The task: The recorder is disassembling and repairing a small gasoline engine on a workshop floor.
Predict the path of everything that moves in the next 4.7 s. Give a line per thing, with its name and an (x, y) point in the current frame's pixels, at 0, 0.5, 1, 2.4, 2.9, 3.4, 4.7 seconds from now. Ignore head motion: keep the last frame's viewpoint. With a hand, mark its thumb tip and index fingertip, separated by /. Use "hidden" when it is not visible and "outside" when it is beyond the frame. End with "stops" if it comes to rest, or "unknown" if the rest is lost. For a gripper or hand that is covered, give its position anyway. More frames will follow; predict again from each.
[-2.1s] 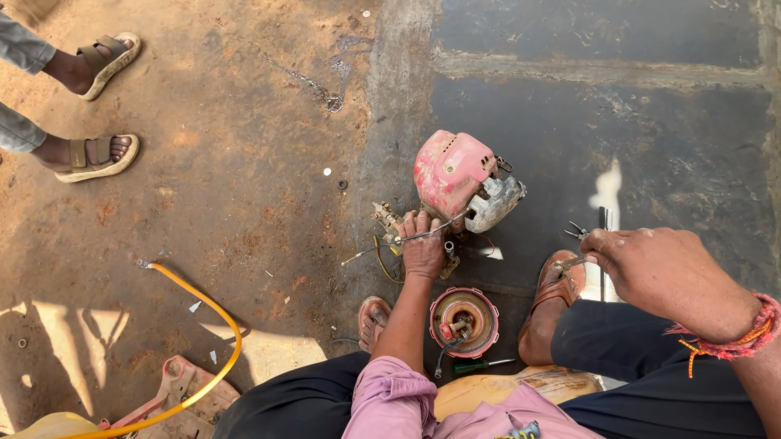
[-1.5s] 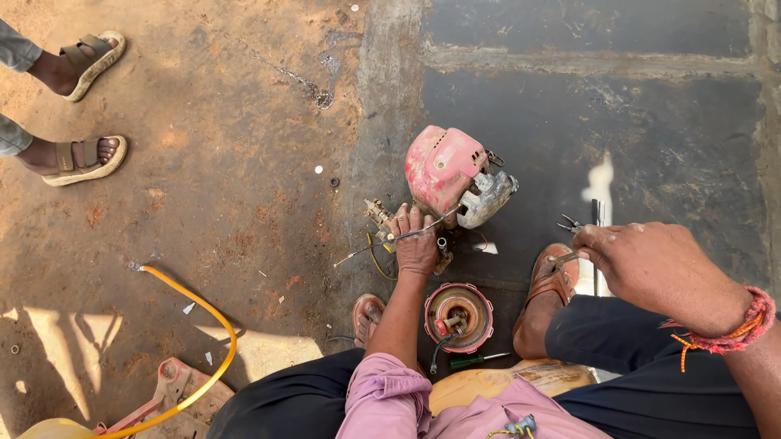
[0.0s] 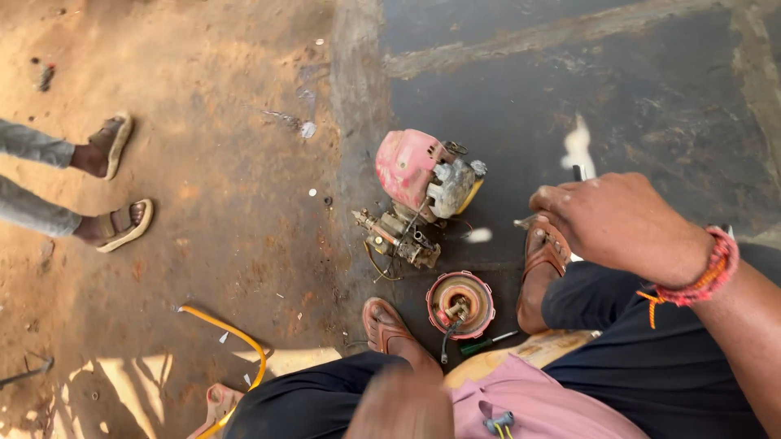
small gasoline engine with pink cover and yellow tank: (420, 195) (420, 195) (420, 195) (408, 168) (383, 182) (375, 179) (374, 169)
small steel wrench: (530, 221) (523, 213) (526, 217) (514, 228) (498, 230) (412, 226) (404, 222)
right hand: (543, 223)/(541, 205) (538, 211)/(536, 200) (539, 213)/(537, 200) (535, 231)/(522, 212) (509, 229)/(509, 220) (424, 222)/(421, 216) (411, 228)/(417, 228)

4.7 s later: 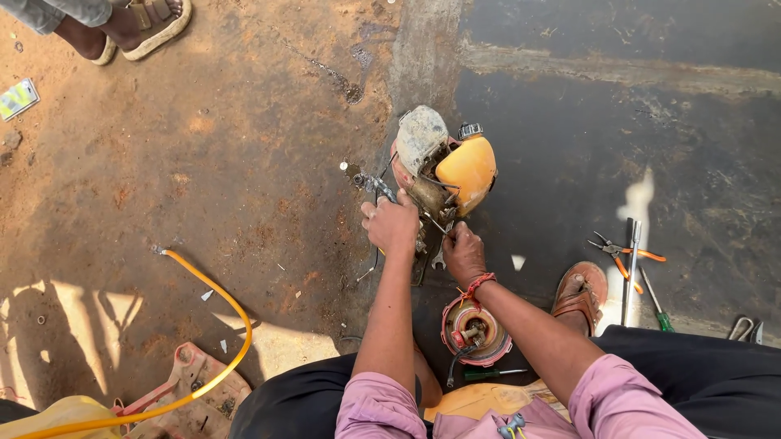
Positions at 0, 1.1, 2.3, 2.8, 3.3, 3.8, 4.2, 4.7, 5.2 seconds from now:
left hand: (403, 192)/(383, 206) (409, 199)/(390, 205) (408, 202)/(391, 209) (410, 201)/(392, 207) (398, 195)/(394, 208) (402, 192)/(390, 202) (399, 191)/(386, 202) (404, 191)/(374, 180) (404, 194)/(396, 189)
right hand: (447, 236)/(453, 237) (436, 224)/(435, 243) (436, 225)/(440, 244) (438, 226)/(436, 237) (419, 191)/(424, 191) (448, 234)/(454, 235) (453, 245)/(456, 242) (413, 180)/(420, 176) (457, 254)/(458, 245)

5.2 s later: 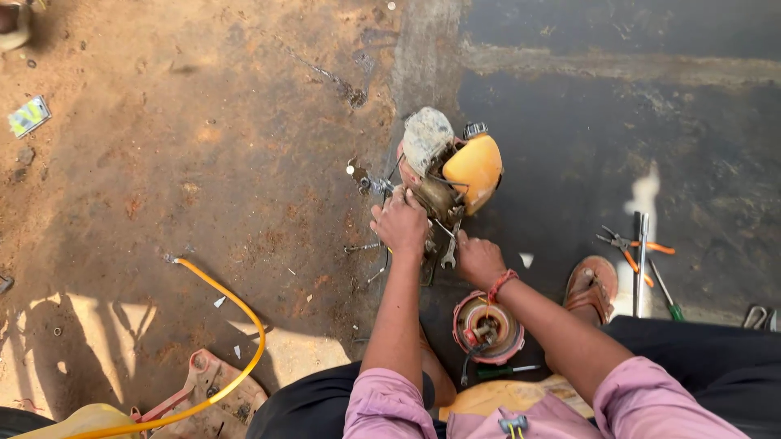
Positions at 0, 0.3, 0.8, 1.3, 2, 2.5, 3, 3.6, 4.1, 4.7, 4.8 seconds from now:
small steel wrench: (445, 229) (446, 225) (442, 226) (437, 200) (447, 228) (422, 176) (482, 185) (469, 190) stops
right hand: (465, 253)/(466, 244) (465, 247)/(462, 237) (459, 243)/(457, 228) (446, 213)/(450, 200) (461, 246)/(463, 239) (419, 177)/(425, 175) (441, 212)/(430, 204) (439, 222)/(429, 213) stops

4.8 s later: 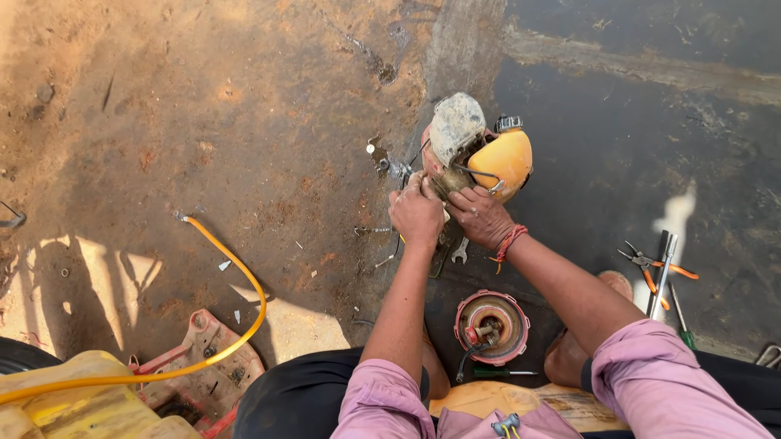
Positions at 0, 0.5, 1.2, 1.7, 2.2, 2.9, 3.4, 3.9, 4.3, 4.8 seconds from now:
small gasoline engine with pink cover and yellow tank: (466, 157) (464, 158) (468, 159) (468, 160) (465, 157) (463, 158) (462, 160) (467, 167) (466, 162) (465, 175)
small steel wrench: (494, 189) (494, 191) (499, 193) (499, 195) (497, 195) (497, 195) (496, 195) (498, 221) (486, 245) (473, 269)
left hand: (426, 182)/(424, 174) (425, 182)/(423, 174) (418, 184)/(403, 167) (413, 181)/(397, 168) (413, 183)/(401, 172) (413, 181)/(402, 172) (414, 182)/(402, 173) (418, 184)/(405, 174) (419, 177)/(401, 168) (427, 184)/(400, 177)
right hand: (457, 216)/(445, 204) (455, 217)/(447, 204) (457, 221)/(445, 205) (458, 219)/(447, 206) (457, 221)/(445, 206) (455, 217)/(446, 207) (455, 223)/(446, 212) (470, 260)/(459, 257) (482, 322)/(466, 298) (487, 270)/(481, 266)

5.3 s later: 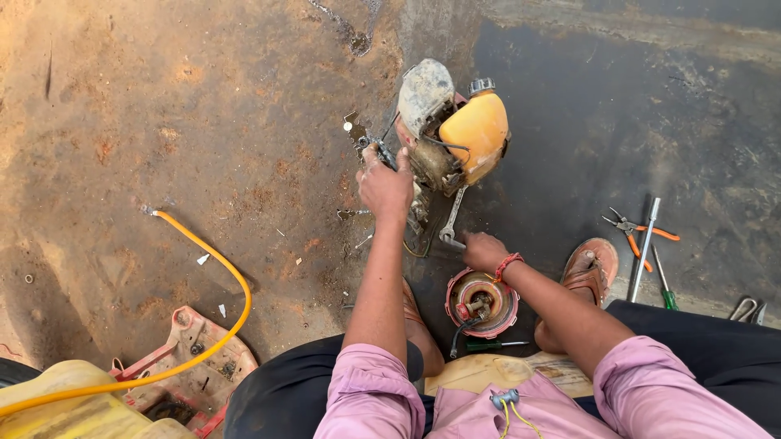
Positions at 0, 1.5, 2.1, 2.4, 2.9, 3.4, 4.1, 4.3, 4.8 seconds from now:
small gasoline engine with pink cover and yellow tank: (441, 137) (447, 141) (452, 138) (453, 138) (467, 136) (461, 141) stops
small steel wrench: (456, 244) (462, 203) (467, 196) (468, 196) (468, 200) stops
left hand: (404, 154)/(371, 149) (413, 148)/(403, 161) (420, 145)/(410, 157) (427, 175)/(409, 158) (444, 179)/(427, 158) (431, 178)/(418, 160) stops
right hand: (464, 251)/(463, 242) (438, 212)/(443, 213) (444, 199)/(439, 207) (441, 199)/(438, 207) (445, 210)/(446, 214) (442, 211)/(446, 211) (446, 210)/(451, 213) (448, 217)/(454, 218) (444, 209)/(448, 211)

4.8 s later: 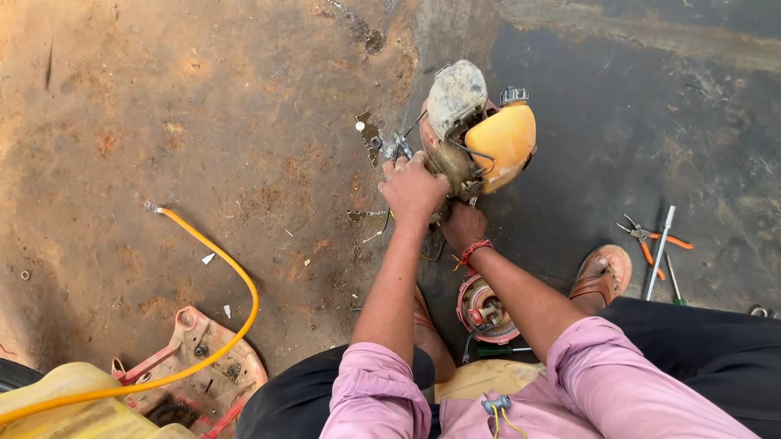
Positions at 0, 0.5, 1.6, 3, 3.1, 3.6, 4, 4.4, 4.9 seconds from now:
small steel wrench: (472, 202) (470, 204) hidden hidden hidden (471, 201) (472, 197) (473, 193) (720, 243)
left hand: (435, 178)/(420, 157) (435, 178)/(419, 158) (435, 178)/(421, 157) (435, 175)/(422, 161) (437, 176)/(422, 161) (442, 171)/(423, 164) (443, 167)/(423, 165) (439, 159)/(410, 151) (454, 196)/(457, 193)
right hand: (445, 209)/(450, 211) (444, 215)/(453, 215) (452, 216)/(455, 212) (446, 210)/(448, 209) (446, 207)/(448, 206) (445, 207)/(446, 204) (446, 209)/(450, 209) (478, 204)/(484, 201) (703, 266)/(718, 249)

